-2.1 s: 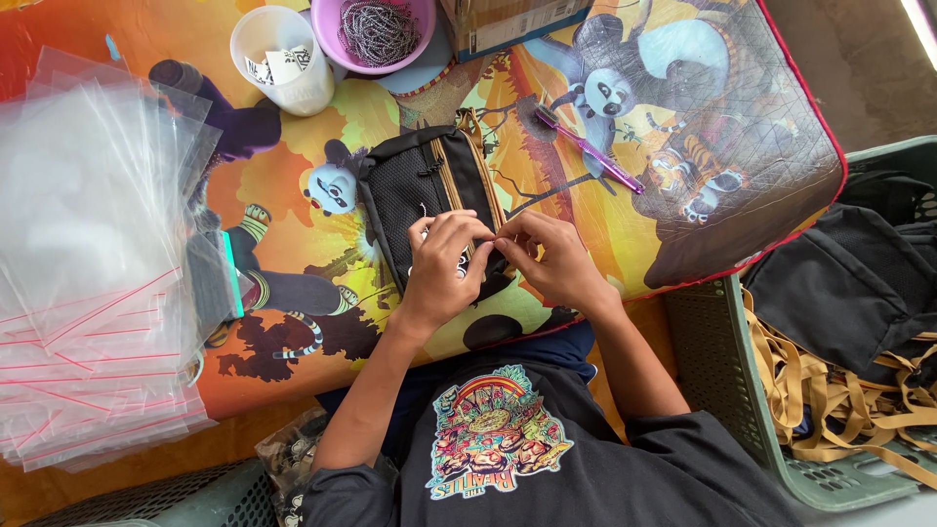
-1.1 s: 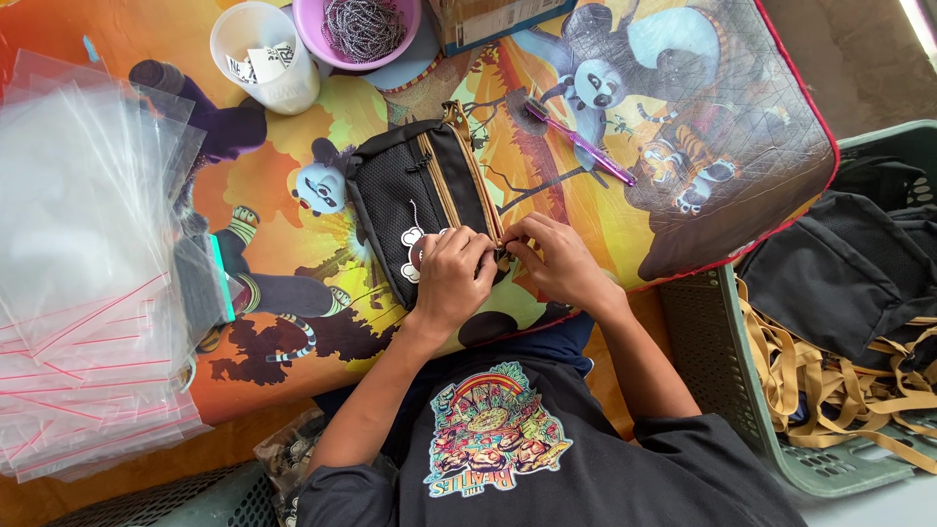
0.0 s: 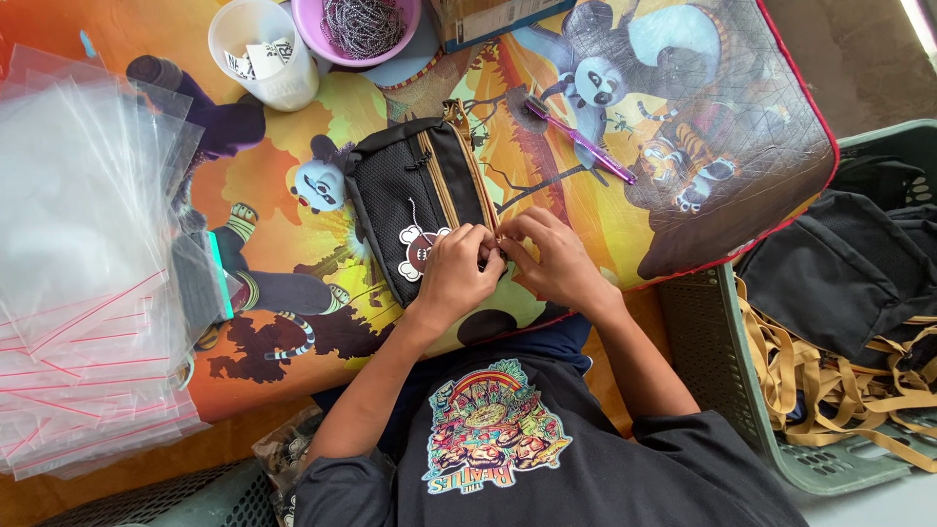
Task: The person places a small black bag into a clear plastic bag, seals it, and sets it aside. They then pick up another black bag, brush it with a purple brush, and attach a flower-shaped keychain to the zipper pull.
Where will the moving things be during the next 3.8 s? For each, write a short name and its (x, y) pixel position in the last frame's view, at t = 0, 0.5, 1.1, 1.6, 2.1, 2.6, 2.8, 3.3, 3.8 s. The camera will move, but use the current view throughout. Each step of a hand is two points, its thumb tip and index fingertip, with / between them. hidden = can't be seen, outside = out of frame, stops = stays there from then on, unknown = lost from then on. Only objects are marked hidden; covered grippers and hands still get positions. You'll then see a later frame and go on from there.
brown and white flower-shaped keychain: (426, 253) (426, 253) (426, 253) (446, 254) stops
left hand: (497, 255)/(493, 252) (497, 253)/(491, 253) (497, 253)/(492, 253) (441, 238)/(449, 233) (434, 242)/(429, 245) (469, 244)/(452, 259) (472, 247)/(466, 252) (467, 243)/(479, 235) (472, 240)/(476, 242)
right hand: (502, 246)/(503, 234) (504, 253)/(506, 249) (508, 249)/(509, 253) (520, 244)/(522, 251) (480, 246)/(473, 242) (491, 239)/(477, 239) (504, 234)/(496, 229) (490, 225)/(488, 212) (476, 235)/(475, 225)

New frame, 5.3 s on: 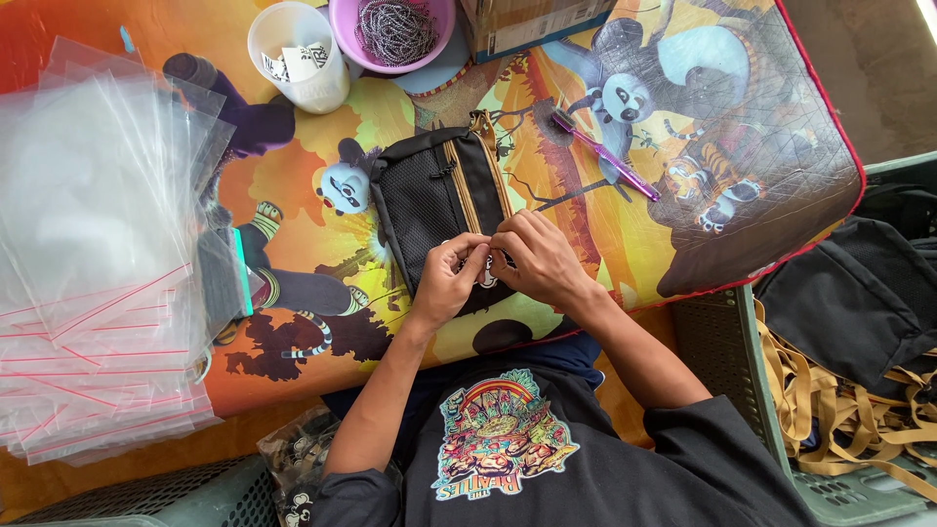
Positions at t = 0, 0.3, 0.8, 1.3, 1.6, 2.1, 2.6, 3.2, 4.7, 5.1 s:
left hand: (490, 247)/(502, 248) (491, 248)/(493, 254) (473, 245)/(477, 263) (483, 247)/(486, 254) (485, 246)/(485, 249) (482, 246)/(483, 253) (488, 244)/(490, 258) (486, 243)/(487, 246) stops

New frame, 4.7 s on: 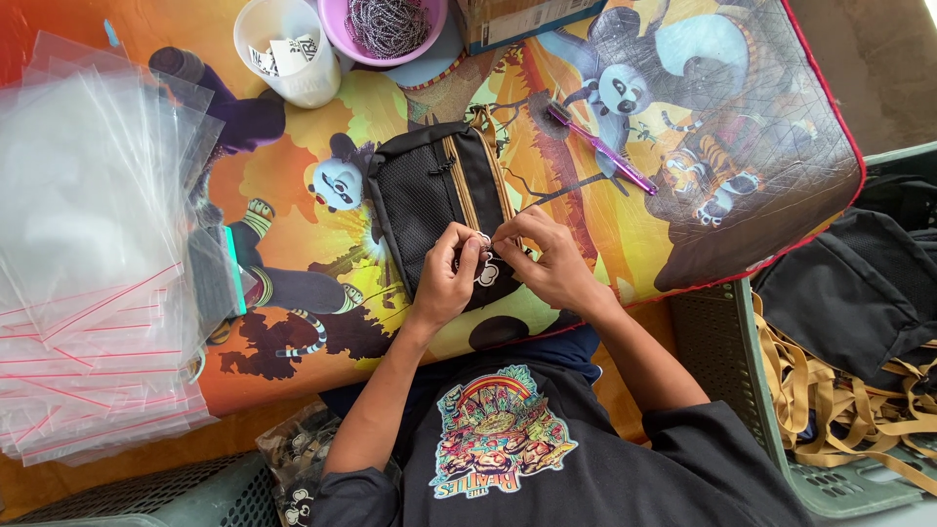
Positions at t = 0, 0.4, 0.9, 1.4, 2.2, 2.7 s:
brown and white flower-shaped keychain: (474, 259) (474, 260) (473, 266) (451, 274) (423, 250) (414, 233)
left hand: (476, 239)/(484, 252) (481, 239)/(484, 248) (480, 246)/(489, 244) (449, 280)/(456, 230) (441, 285)/(440, 250) (397, 318)/(378, 286)
right hand: (496, 245)/(495, 242) (500, 244)/(498, 250) (501, 246)/(501, 244) (488, 226)/(493, 217) (441, 176)/(436, 137) (487, 184)/(505, 162)

